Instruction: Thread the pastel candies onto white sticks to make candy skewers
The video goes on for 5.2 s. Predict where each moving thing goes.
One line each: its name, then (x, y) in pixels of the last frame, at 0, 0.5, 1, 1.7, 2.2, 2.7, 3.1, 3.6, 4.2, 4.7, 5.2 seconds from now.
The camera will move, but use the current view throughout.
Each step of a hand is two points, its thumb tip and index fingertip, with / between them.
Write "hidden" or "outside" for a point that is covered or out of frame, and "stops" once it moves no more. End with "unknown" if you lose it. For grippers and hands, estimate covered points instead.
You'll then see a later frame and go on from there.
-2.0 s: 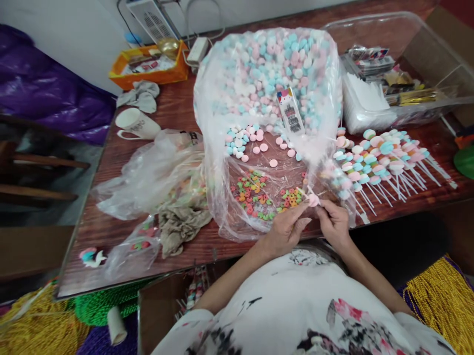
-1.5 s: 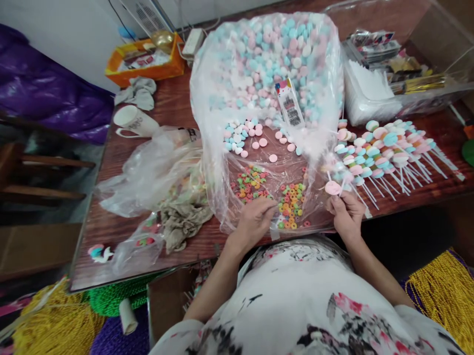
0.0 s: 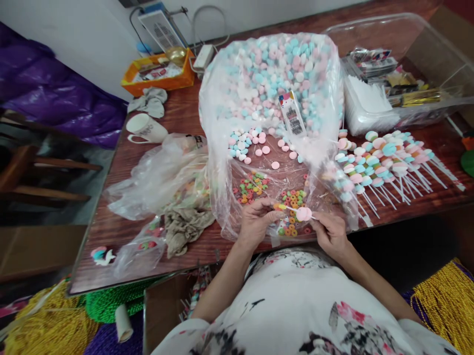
orange candy ring: (281, 206) (282, 209) (280, 208) (278, 208) (278, 208) (278, 207) (280, 208) (283, 212) (300, 220) (305, 207) (297, 213)
round pink candy: (275, 165) (275, 165) (275, 165) (275, 165) (275, 165) (275, 165) (275, 165) (275, 165) (275, 165) (275, 165) (264, 147)
left hand: (284, 215)/(279, 209) (282, 215)/(281, 210) (283, 215)/(282, 205) (281, 216)/(278, 210) (281, 214)/(277, 208) (282, 213)/(277, 208) (283, 214)/(281, 209) (278, 210)/(277, 208) (302, 227)/(301, 223) (279, 168)/(278, 170) (266, 149)/(265, 156)

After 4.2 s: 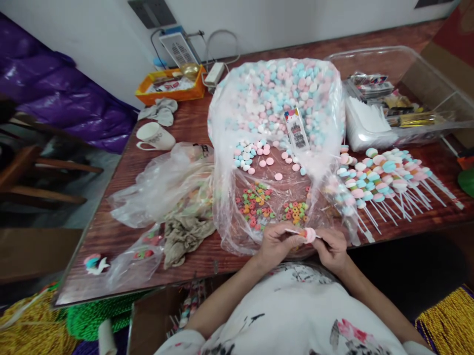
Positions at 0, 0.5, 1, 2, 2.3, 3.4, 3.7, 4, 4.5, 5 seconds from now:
white stick with pink candy: (309, 235) (313, 222) (304, 227) (309, 229) (308, 231) (303, 230) (301, 230) (307, 226) (335, 211) (321, 218)
white stick: hidden (316, 214) hidden hidden hidden hidden hidden hidden hidden (327, 213)
orange candy ring: (303, 233) (308, 219) (300, 226) (304, 227) (304, 229) hidden hidden hidden hidden hidden
round pink candy: (278, 177) (278, 177) (269, 158) (289, 210) (285, 215) (289, 217) (293, 221) (305, 224) (334, 203) (315, 211)
left hand: (306, 240)/(304, 236) (283, 179)/(282, 181) (270, 161)/(269, 167) (287, 215)/(283, 202) (287, 220)/(277, 203) (283, 228)/(294, 221) (286, 231)/(299, 226) (297, 237)/(307, 224) (280, 217)/(286, 212) (289, 214)/(291, 208)
right hand: (313, 239)/(307, 239) (317, 229)/(311, 231) (311, 233)/(302, 232) (315, 235)/(307, 234) (315, 238)/(307, 237) (309, 237)/(301, 238) (304, 237)/(296, 237) (307, 232)/(300, 233) (334, 216)/(329, 225) (323, 224)/(318, 230)

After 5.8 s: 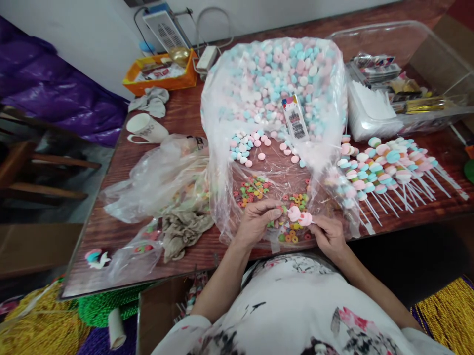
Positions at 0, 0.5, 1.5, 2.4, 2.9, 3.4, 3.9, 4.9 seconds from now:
white stick with pink candy: (304, 219) (302, 225) (302, 225) (311, 222) (315, 218) (310, 215) (306, 215) (306, 217)
white stick: hidden hidden hidden (325, 222) (326, 215) (318, 207) hidden hidden
round pink candy: (294, 213) (291, 222) (291, 222) (304, 217) (310, 213) (305, 208) (301, 207) (297, 212)
green candy ring: (284, 209) (282, 220) (284, 221) (299, 215) (300, 209) (301, 204) (296, 204) hidden
round pink candy: (287, 152) (287, 152) (287, 152) (287, 152) (287, 152) hidden hidden (283, 203)
left hand: (283, 213)/(284, 209) (279, 218)/(284, 217) (277, 222)/(282, 220) (302, 219)/(308, 215) (306, 217)/(313, 216) (288, 152)/(286, 157) (289, 155)/(290, 159) (286, 209)/(281, 202)
right hand: (311, 224)/(303, 222) (308, 228)/(300, 226) (309, 229)/(300, 228) (317, 229)/(311, 230) (318, 225)/(316, 232) (316, 221)/(315, 230) (315, 220)/(308, 223) (312, 224)/(305, 225)

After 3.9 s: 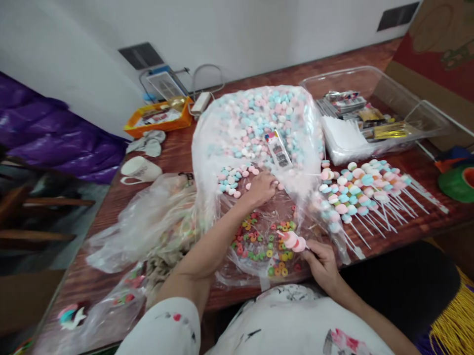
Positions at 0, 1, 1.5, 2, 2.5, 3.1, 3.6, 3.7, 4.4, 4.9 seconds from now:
white stick with pink candy: (298, 245) (298, 247) (299, 245) (298, 244) (300, 243) (315, 222) (349, 198) (341, 183) stops
white stick: hidden hidden hidden hidden hidden hidden hidden hidden (293, 243) (297, 233)
round pink candy: (290, 239) (287, 244) (289, 238) (291, 236) (291, 237) (305, 220) hidden hidden hidden hidden
round pink candy: hidden (267, 240) (279, 231) (284, 227) (282, 232) (295, 217) hidden hidden hidden hidden
round blue candy: (290, 191) (290, 191) (290, 191) (290, 191) (290, 191) (290, 191) (290, 191) (290, 191) (286, 207) (282, 224)
left hand: (278, 184)/(279, 187) (272, 244)/(266, 238) (278, 240)/(285, 242) (283, 238)/(290, 236) (276, 237)/(267, 219) (272, 243)/(273, 224) (264, 248)/(272, 245) (264, 233)/(271, 232) (283, 190)/(284, 191) (281, 226)/(282, 220)
right hand: (304, 251)/(298, 255) (302, 256)/(295, 258) (304, 255)/(297, 254) (303, 256)/(293, 252) (306, 253)/(297, 251) (326, 240)/(316, 233) (354, 224)/(348, 213) (329, 236)/(321, 230) (303, 248)/(293, 247) (306, 246)/(296, 233)

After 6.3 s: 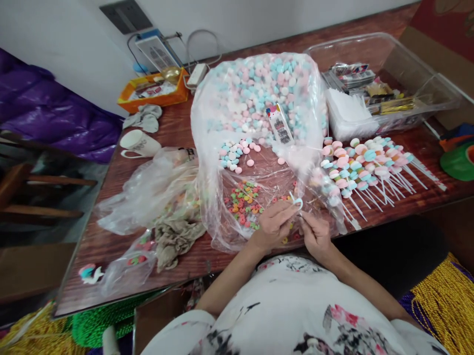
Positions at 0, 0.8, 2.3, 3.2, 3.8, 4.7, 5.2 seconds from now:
white stick: (298, 205) (301, 203) (291, 213) (293, 212) (299, 209) (296, 214) (302, 209)
round blue candy: (298, 202) (295, 196) (283, 208) (290, 208) (294, 204) (293, 211) (299, 206)
round pink candy: (281, 161) (281, 161) (273, 203) (283, 201) (289, 201) (289, 209) (296, 203)
left hand: (293, 216)/(302, 209) (269, 182)/(275, 179) (272, 208)/(277, 204) (285, 214)/(291, 208) (279, 212)/(280, 214) (288, 213)/(285, 198) (270, 221)/(271, 217)
right hand: (302, 222)/(292, 213) (307, 214)/(300, 210) (305, 222)/(295, 214) (306, 221)/(296, 214) stops

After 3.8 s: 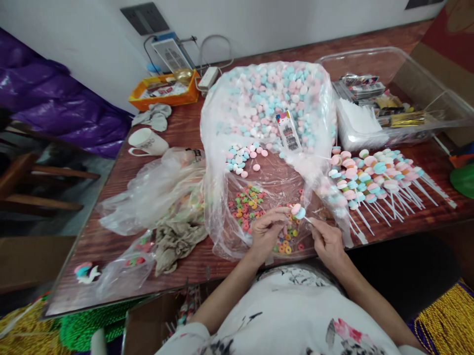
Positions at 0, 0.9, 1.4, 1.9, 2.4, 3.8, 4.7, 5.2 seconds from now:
white stick: (305, 218) (303, 223) (309, 219) (306, 221) (303, 224) (303, 224) (297, 226) (298, 225)
round blue candy: (301, 213) (300, 220) (306, 215) (302, 217) (298, 220) (299, 219) (294, 224) (294, 223)
round pink candy: (295, 209) (297, 219) (303, 212) (299, 214) (296, 217) (295, 217) (289, 222) (290, 221)
left hand: (287, 220)/(287, 223) (296, 222)/(293, 206) (275, 229)/(276, 224) (290, 227)/(293, 217) (287, 233)/(290, 232) (274, 214)/(279, 207) (276, 220)/(274, 215) (278, 221)/(277, 218)

